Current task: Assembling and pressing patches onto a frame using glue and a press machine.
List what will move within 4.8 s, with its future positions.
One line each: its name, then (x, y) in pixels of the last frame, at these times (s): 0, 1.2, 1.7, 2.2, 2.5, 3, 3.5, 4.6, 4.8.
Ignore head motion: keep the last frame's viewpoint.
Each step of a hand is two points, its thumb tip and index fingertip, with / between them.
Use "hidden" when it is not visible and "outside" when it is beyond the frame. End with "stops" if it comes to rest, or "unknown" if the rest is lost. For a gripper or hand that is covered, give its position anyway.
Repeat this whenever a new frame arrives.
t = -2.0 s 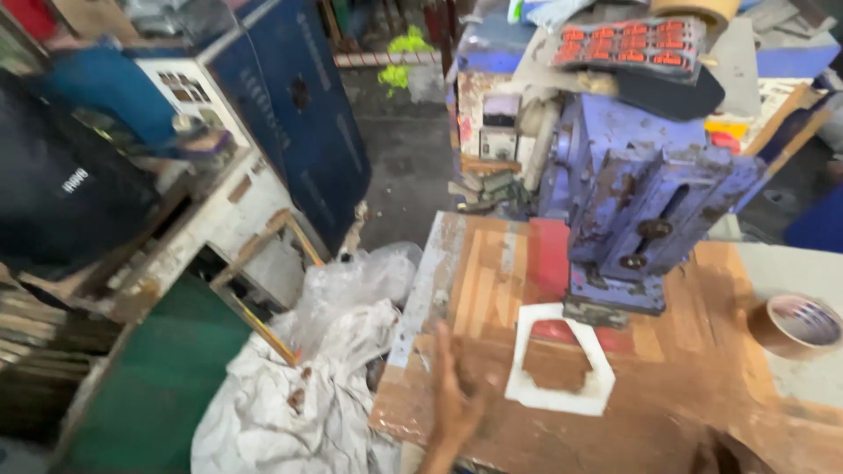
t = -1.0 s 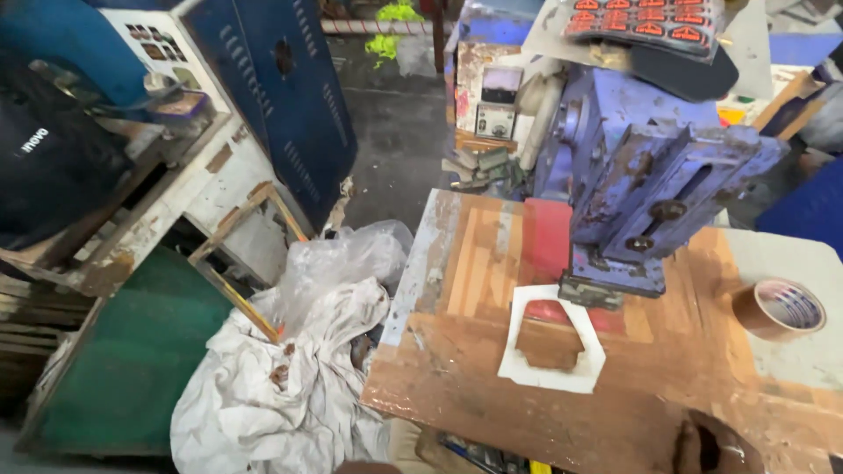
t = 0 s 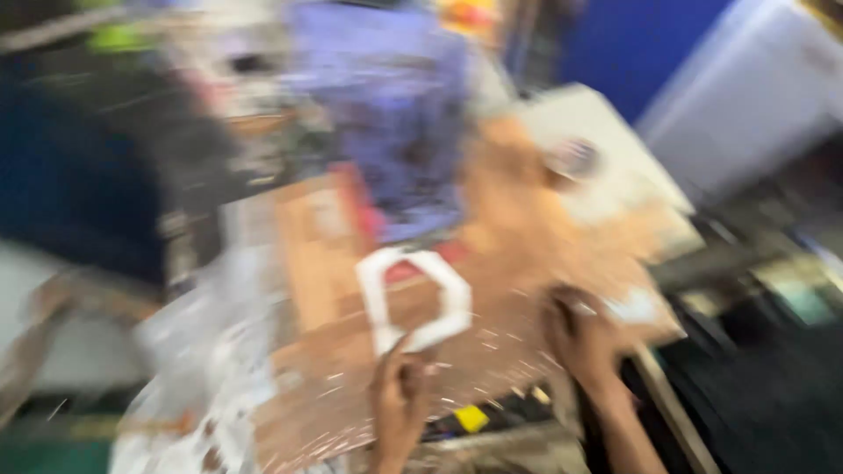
stack of black fabric patches: hidden hidden hidden hidden (333, 307) (254, 319) (314, 351) (315, 345) (317, 345)
left hand: (427, 366)/(407, 334) (432, 385)/(417, 362) (428, 356)/(411, 332) (434, 376)/(393, 306) (344, 347)/(329, 322) (273, 341)/(252, 315) (331, 390)/(280, 320) (346, 369)/(283, 322) (346, 369)/(293, 323)
right hand: (554, 307)/(556, 295) (700, 383)/(682, 336) unknown

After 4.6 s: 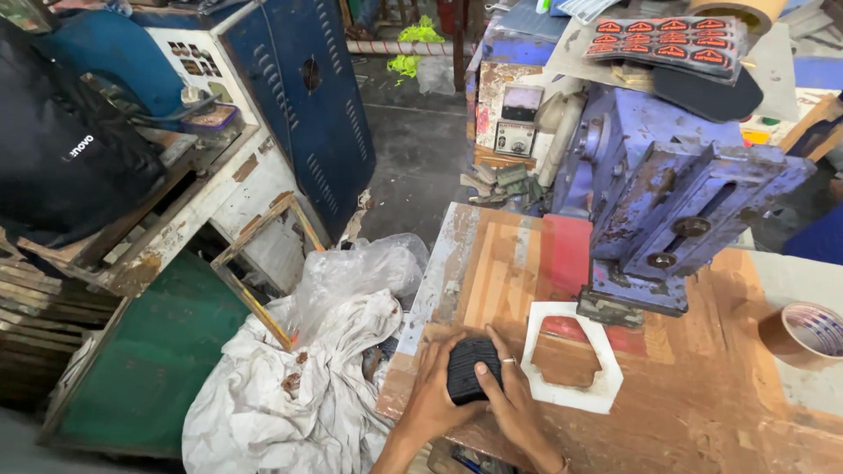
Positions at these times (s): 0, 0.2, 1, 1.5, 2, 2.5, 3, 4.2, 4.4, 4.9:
white cut-out template frame: (569, 357) (569, 357) (569, 357) (569, 357) (569, 357) (569, 357) (569, 357) (569, 357) (569, 357) (610, 397)
brown tape roll with printed core: (803, 336) (803, 336) (803, 336) (803, 336) outside outside (694, 71) (486, 258) stops
stack of black fabric patches: (473, 370) (473, 371) outside outside outside outside outside outside (836, 344) (836, 344)

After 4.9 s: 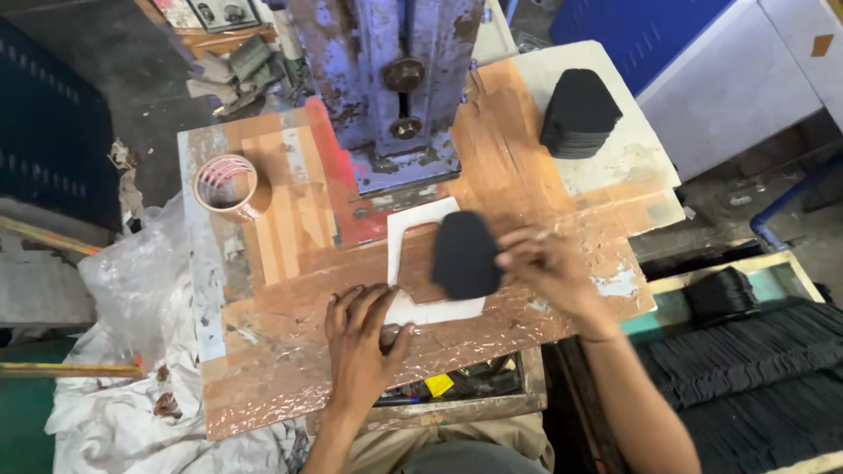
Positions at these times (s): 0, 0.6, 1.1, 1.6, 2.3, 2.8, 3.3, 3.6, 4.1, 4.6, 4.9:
single black fabric patch: (466, 255) (430, 260) (432, 260) (434, 261) (434, 262) (442, 259) (482, 257) (490, 251) (514, 239) (519, 231) (524, 228)
left hand: (411, 326)/(393, 289) (409, 324)/(401, 276) (407, 327)/(411, 282) (410, 323)/(412, 285) (425, 322)/(396, 274) (424, 322)/(398, 276) (424, 324)/(398, 273) (424, 323)/(395, 272) (419, 324)/(399, 274) (413, 320)/(394, 272) (391, 312)/(372, 274)
right hand: (511, 257)/(509, 248) (457, 265)/(463, 252) (461, 315)/(459, 273) (464, 324)/(463, 275) (451, 301)/(456, 258) (472, 271)/(474, 251) (513, 272)/(517, 247) (522, 268)/(522, 246) (546, 252)/(549, 235) (550, 246)/(553, 232) (554, 245)/(559, 232)

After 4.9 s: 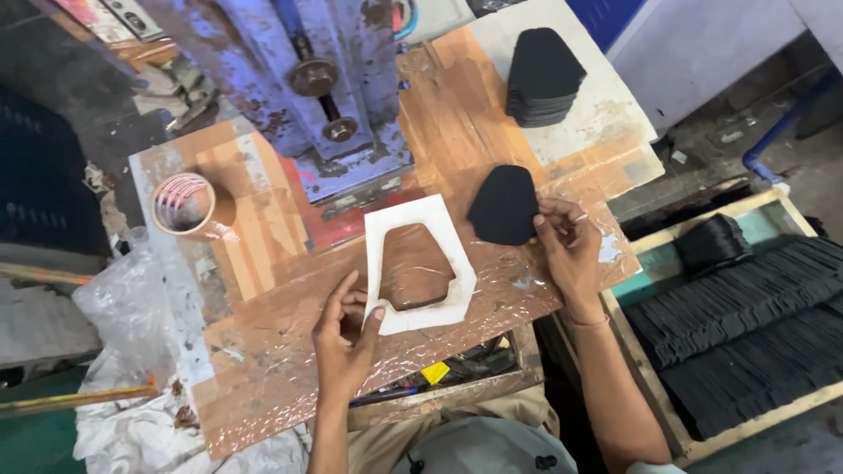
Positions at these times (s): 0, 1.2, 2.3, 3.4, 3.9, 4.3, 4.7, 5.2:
white cut-out template frame: (418, 266) (360, 285) stops
single black fabric patch: (504, 205) (470, 229) hidden (494, 261) stops
left hand: (381, 310)/(356, 274) (162, 288)/(125, 279) unknown
right hand: (538, 217)/(542, 203) outside unknown

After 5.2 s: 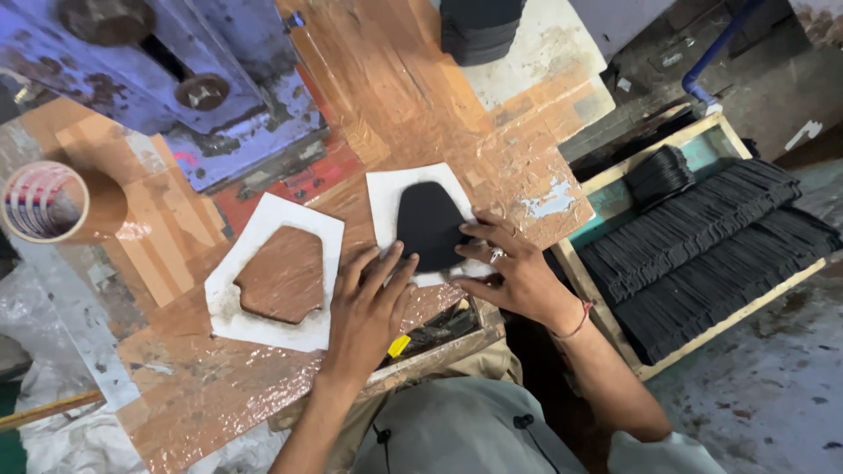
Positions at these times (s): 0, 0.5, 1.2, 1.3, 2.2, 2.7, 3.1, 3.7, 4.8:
white cut-out template frame: (277, 274) (277, 274) (277, 274) (277, 274) (252, 301) (284, 296) (301, 293) (304, 297) hidden
left hand: (413, 289)/(414, 258) (442, 276)/(427, 212) (433, 269)/(427, 221) (433, 269)/(426, 220) (231, 320)/(198, 291) (247, 323)/(242, 294) (295, 334)/(241, 298) (280, 339)/(249, 308) unknown
right hand: (459, 287)/(461, 254) (460, 290)/(464, 255) (462, 285)/(468, 250) (462, 288)/(461, 244) (451, 283)/(449, 246) (441, 274)/(452, 239) (443, 268)/(445, 222) (443, 258)/(440, 225) unknown

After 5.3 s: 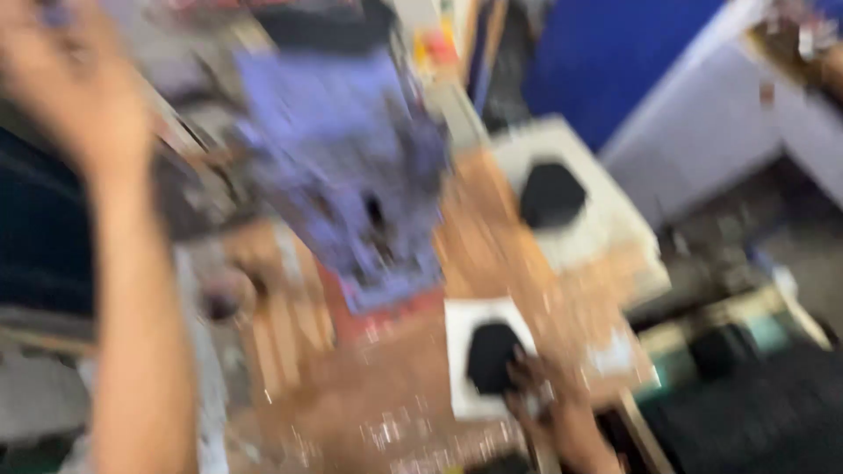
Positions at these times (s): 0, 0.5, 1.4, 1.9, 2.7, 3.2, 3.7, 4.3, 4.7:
white cut-out template frame: (490, 357) (424, 397) (409, 404) (406, 408) (398, 423) (409, 408) (390, 330) (391, 313) (392, 311)
single black fabric patch: (494, 357) (432, 399) (417, 402) (416, 405) (412, 417) (416, 401) (396, 323) (397, 311) (396, 311)
left hand: (97, 20)/(74, 4) (418, 442)/(393, 394) (402, 444)/(402, 405) (403, 438)/(402, 403) (409, 441)/(399, 407) (397, 460)/(385, 419) (370, 355)/(370, 328) (367, 349)/(378, 325) (364, 353)/(378, 324)
right hand: (515, 401)/(526, 369) (452, 447)/(446, 401) (452, 449)/(444, 402) (437, 444)/(444, 399) (429, 445)/(415, 378) (465, 435)/(455, 400) (432, 337)/(427, 307) (435, 330)/(417, 309) (430, 335)/(415, 309)

